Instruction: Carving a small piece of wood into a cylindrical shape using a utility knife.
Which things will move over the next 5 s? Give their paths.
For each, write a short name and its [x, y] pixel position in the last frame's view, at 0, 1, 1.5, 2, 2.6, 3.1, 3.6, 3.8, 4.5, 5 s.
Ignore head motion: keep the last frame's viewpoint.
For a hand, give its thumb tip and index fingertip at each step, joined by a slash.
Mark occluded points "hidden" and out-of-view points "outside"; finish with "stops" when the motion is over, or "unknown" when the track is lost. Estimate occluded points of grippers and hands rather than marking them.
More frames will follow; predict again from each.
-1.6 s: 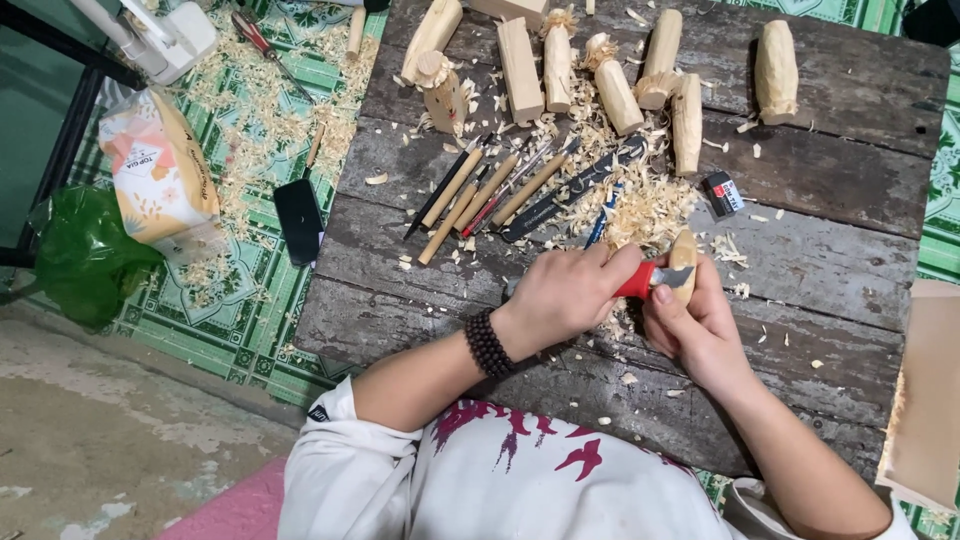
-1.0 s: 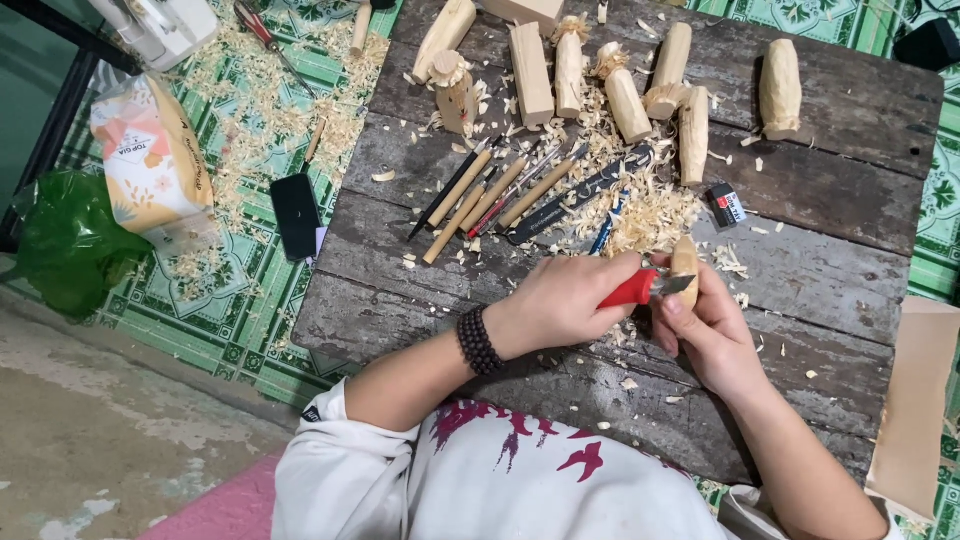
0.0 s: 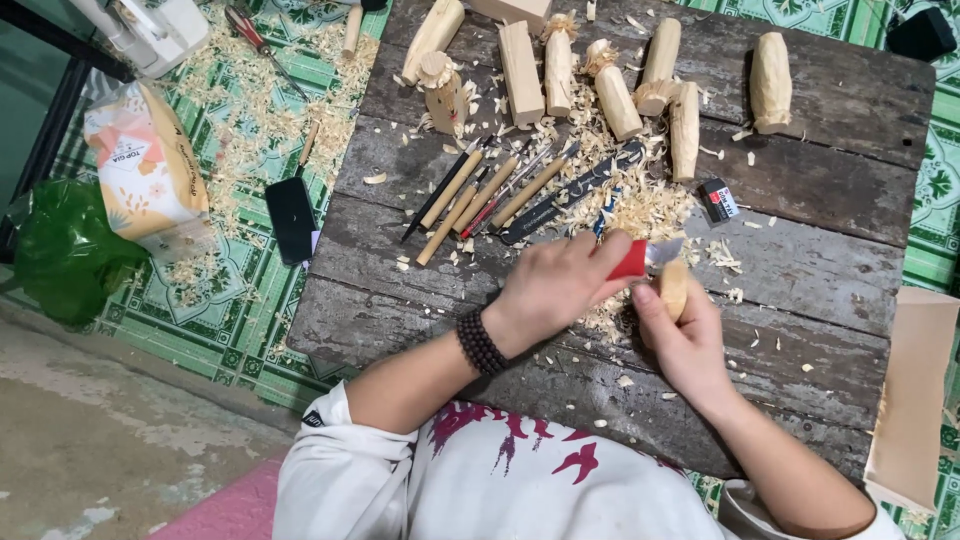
red utility knife: [619, 261] [624, 280] [624, 289] [620, 288] [620, 289] [623, 293] [623, 291] [620, 307] stops
left hand: [627, 277]/[618, 251] [625, 305]/[622, 266] [621, 312]/[618, 276] [624, 307]/[616, 274] [635, 295]/[605, 281] [624, 318]/[618, 281] [628, 309]/[616, 278] [635, 322]/[623, 311] [630, 321]/[615, 330] [628, 328]/[616, 320]
right hand: [637, 288]/[639, 301] [635, 293]/[647, 291] [644, 297]/[666, 290] [644, 298]/[655, 294] [644, 294]/[656, 293] [639, 310]/[661, 287] [632, 309]/[663, 290] [641, 314]/[667, 294] [630, 320]/[656, 303] [634, 319]/[661, 303]

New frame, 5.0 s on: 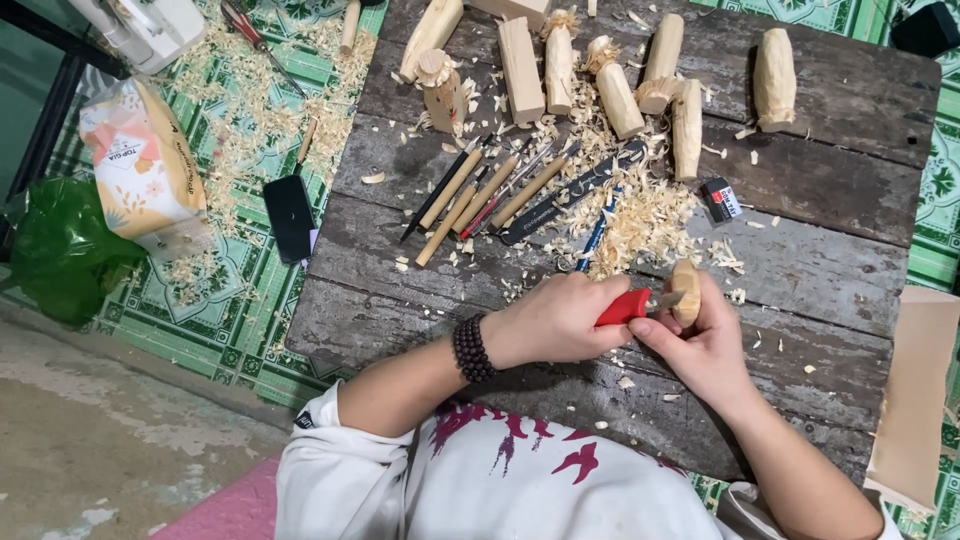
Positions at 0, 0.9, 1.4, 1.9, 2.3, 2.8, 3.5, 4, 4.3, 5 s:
left hand: [630, 329]/[618, 320] [629, 327]/[614, 315] [623, 324]/[612, 302] [614, 317]/[607, 282] [623, 296]/[603, 285] [607, 309]/[606, 282] [604, 315]/[599, 284] [606, 311]/[597, 285] [610, 308]/[599, 286] [608, 282]/[601, 285]
right hand: [636, 320]/[664, 303] [623, 326]/[653, 298] [636, 322]/[662, 303] [630, 324]/[650, 286] [644, 304]/[653, 294] [627, 326]/[658, 296] [619, 318]/[658, 317] [620, 321]/[662, 313] stops

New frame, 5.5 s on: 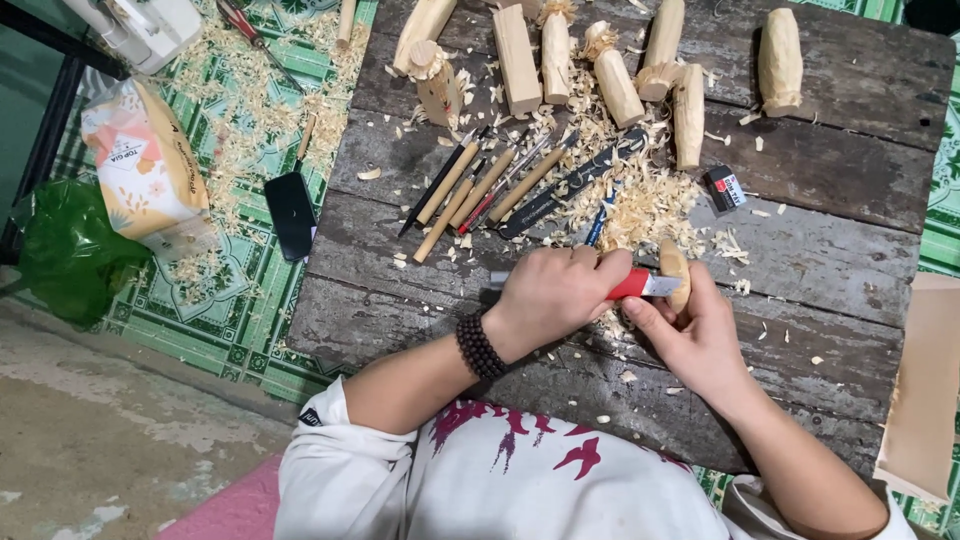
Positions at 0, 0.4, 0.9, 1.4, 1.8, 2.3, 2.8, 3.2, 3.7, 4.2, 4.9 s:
red utility knife: [615, 282] [618, 271] [599, 228] [593, 238] [593, 233] [591, 235] [582, 240] [582, 235] [582, 221] [582, 235] [585, 232]
small whittled wood piece: [675, 276] [668, 271] [654, 223] [652, 233] [649, 227] [654, 231] [642, 239] [639, 231] [649, 231] stops
left hand: [616, 289]/[602, 272] [618, 280]/[603, 265] [587, 241]/[586, 221] [581, 253]/[580, 231] [584, 226]/[580, 226] [590, 229]/[576, 225] [576, 225]/[570, 227] [568, 216]/[569, 222] [577, 235]/[573, 211] [572, 226]/[567, 224] [575, 214]/[574, 219]
right hand: [630, 303]/[660, 294] [637, 281]/[653, 280] [600, 239]/[626, 231] [610, 253]/[641, 244] [608, 241]/[629, 234] [598, 255]/[631, 244] [587, 256]/[628, 263] [583, 252]/[626, 262] [595, 239]/[622, 254] [592, 254]/[639, 251] [592, 245]/[636, 248]

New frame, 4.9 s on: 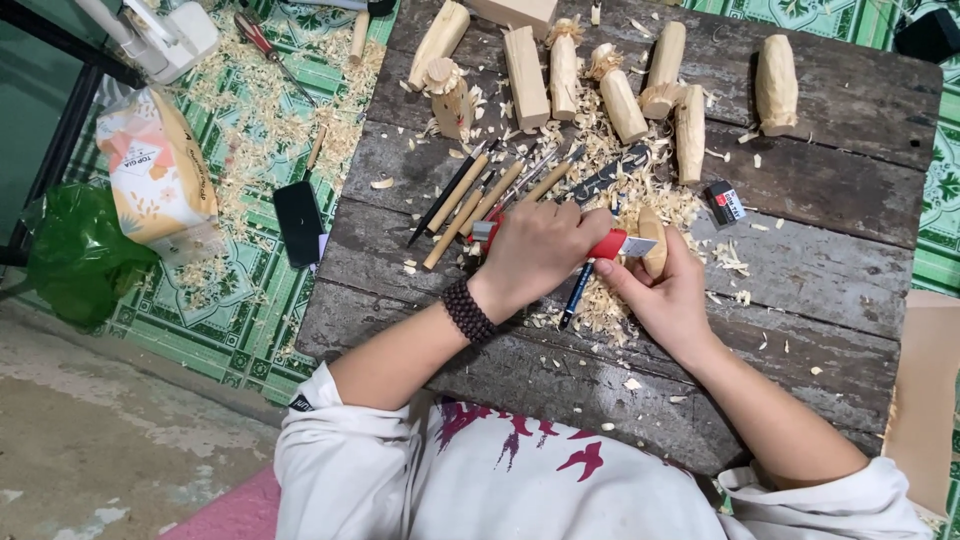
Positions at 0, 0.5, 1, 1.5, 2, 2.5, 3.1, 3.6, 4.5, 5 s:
red utility knife: [593, 243] [592, 245] [593, 249] [593, 250] [600, 236] [606, 258] [611, 250] stops
left hand: [583, 225]/[582, 230] [585, 233]/[580, 235] [583, 236]/[580, 237] [579, 234]/[584, 240] [591, 243]/[587, 230] [606, 278]/[597, 253] [612, 274]/[601, 246] [616, 267]/[599, 239] [608, 272]/[603, 241] [612, 268]/[600, 247]
right hand: [598, 256]/[642, 259] [600, 259]/[641, 261] [603, 264]/[641, 270] [603, 262]/[635, 267] [612, 249]/[638, 265] [618, 265]/[637, 232] [629, 260]/[640, 254] [625, 244]/[635, 250] [633, 258]/[642, 234] [639, 257]/[647, 236]

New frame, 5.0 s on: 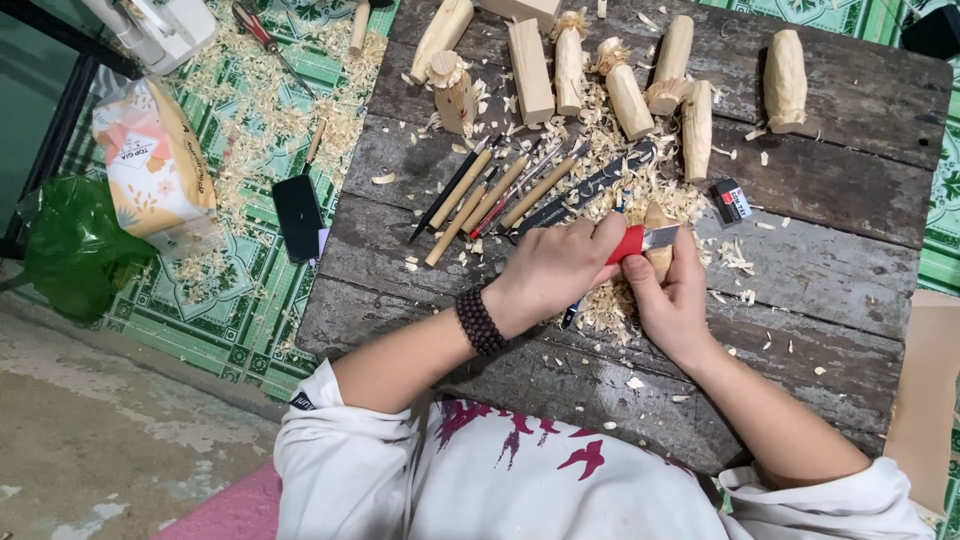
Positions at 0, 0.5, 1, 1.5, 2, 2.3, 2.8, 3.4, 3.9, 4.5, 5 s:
right hand: [646, 254]/[654, 234] [638, 248]/[643, 231] [639, 253]/[646, 220] [615, 269]/[636, 227] [646, 253]/[654, 260] [622, 278]/[642, 249] [628, 263]/[645, 254] [621, 268]/[637, 249] [623, 250]/[639, 242] [628, 263]/[643, 252] [633, 248]/[641, 260]

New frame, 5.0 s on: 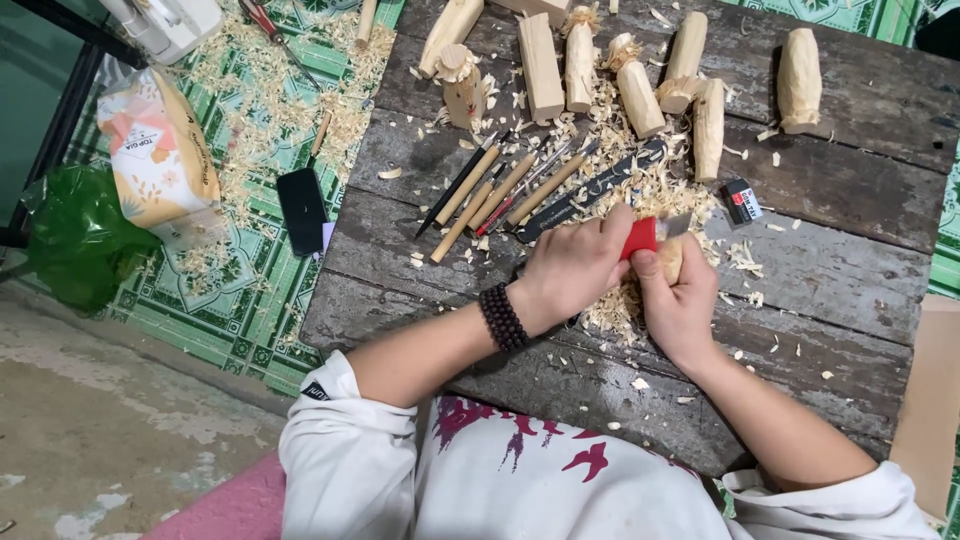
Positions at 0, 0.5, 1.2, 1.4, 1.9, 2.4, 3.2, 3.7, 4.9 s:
right hand: [642, 248]/[650, 261] [636, 267]/[665, 237] [646, 246]/[653, 250] [632, 256]/[648, 235] [641, 242]/[648, 255] [640, 255]/[660, 241] [649, 252]/[663, 247] [653, 236]/[655, 253] [649, 239]/[658, 243]

